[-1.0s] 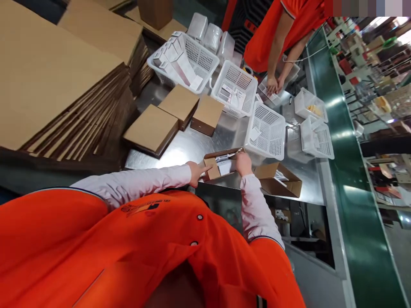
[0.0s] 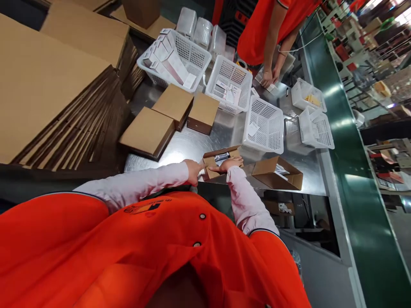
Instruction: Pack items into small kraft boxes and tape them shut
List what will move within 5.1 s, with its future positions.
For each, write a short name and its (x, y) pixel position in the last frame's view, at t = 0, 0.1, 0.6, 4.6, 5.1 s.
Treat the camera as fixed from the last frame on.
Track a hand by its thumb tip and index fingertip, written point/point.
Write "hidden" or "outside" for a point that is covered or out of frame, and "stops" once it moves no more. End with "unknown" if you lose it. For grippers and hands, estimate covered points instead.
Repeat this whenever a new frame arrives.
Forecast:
small kraft box: (222, 163) (220, 163) (224, 166) (226, 129) (226, 129)
small kraft box: (278, 174) (278, 174) (278, 174) (278, 174) (250, 169)
orange tape dispenser: (197, 175) (185, 171) (199, 176) (196, 164) (211, 178)
left hand: (193, 184)/(203, 161) (198, 170)/(197, 142) (194, 186)/(206, 163) (199, 161)/(196, 149) (205, 187)/(217, 168)
right hand: (211, 165)/(234, 157) (210, 165)/(233, 155) (204, 183)/(220, 162) (234, 155)/(237, 151) (239, 170)/(238, 173)

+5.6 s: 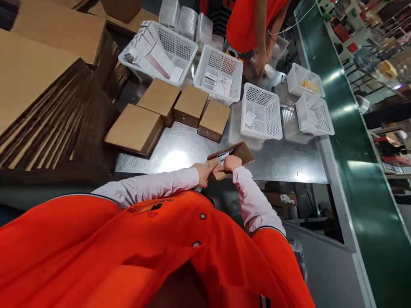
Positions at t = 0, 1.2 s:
left hand: (203, 185)/(216, 162) (198, 179)/(207, 163)
right hand: (219, 167)/(225, 163) (198, 177)/(211, 154)

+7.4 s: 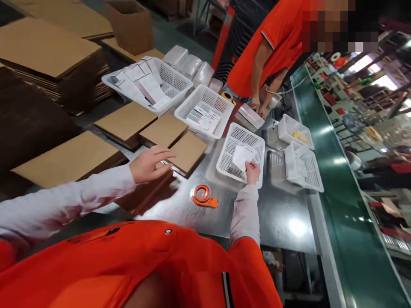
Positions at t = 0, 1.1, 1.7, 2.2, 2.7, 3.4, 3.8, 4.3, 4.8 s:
strip of white shipping labels: hidden (279, 241) (283, 245) (276, 243) (265, 254) outside (54, 261) (82, 220) (126, 202)
piece of white backing paper: hidden (281, 211) (297, 186) (307, 169) (307, 169) hidden hidden hidden hidden
left hand: (173, 165)/(177, 160) (291, 213)/(288, 212) unknown

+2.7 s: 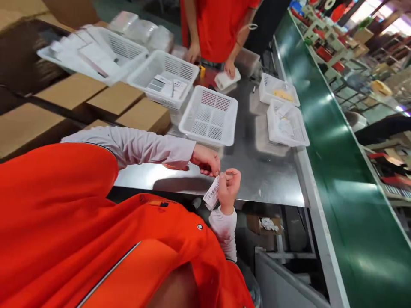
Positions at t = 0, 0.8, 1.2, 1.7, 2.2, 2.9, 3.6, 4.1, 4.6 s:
strip of white shipping labels: (213, 192) outside outside (9, 174) (81, 169) (38, 167) outside outside (62, 175)
single white shipping label: hidden hidden hidden hidden (55, 137) (50, 141) (45, 146) (45, 146) (90, 150)
left hand: (216, 179)/(212, 176) outside unknown
right hand: (221, 173)/(225, 174) outside outside (4, 162)/(34, 167) (120, 137)/(131, 140) (88, 151)/(92, 138) outside outside (100, 131)/(102, 131)

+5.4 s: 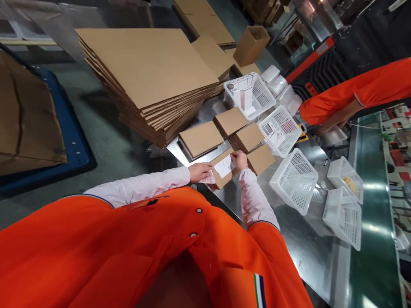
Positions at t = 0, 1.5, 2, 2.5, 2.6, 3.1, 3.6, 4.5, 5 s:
strip of white shipping labels: (207, 177) (205, 188) (206, 186) (204, 181) (203, 182) (204, 181) (204, 180) (203, 181) (205, 177)
single white shipping label: (223, 166) hidden hidden (229, 166) (230, 166) (232, 166) (232, 165) (232, 164) (230, 163)
right hand: (232, 156)/(229, 155) (202, 187)/(199, 187) (200, 187)/(198, 188) (201, 184)/(200, 185) (201, 184)/(199, 184) (200, 182)/(199, 182) (201, 182)/(199, 182) (199, 181)/(197, 181) (201, 178)/(200, 177)

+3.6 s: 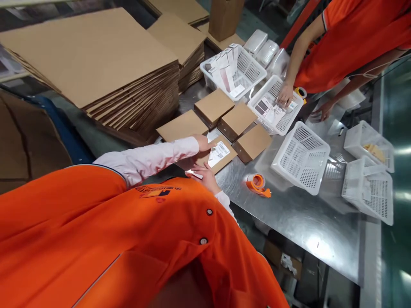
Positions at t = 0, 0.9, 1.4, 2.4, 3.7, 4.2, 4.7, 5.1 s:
strip of white shipping labels: (194, 174) (193, 174) (195, 170) (195, 168) (195, 170) (201, 163) (178, 159) (170, 154)
single white shipping label: (218, 153) (220, 152) (217, 150) (213, 147) (211, 143) stops
right hand: (191, 176)/(189, 176) (188, 175)/(186, 175) (190, 172)/(189, 171) (190, 171)/(189, 170) (193, 172)/(191, 172) (200, 159)/(203, 157) (182, 148)/(185, 149) (183, 134)/(187, 138)

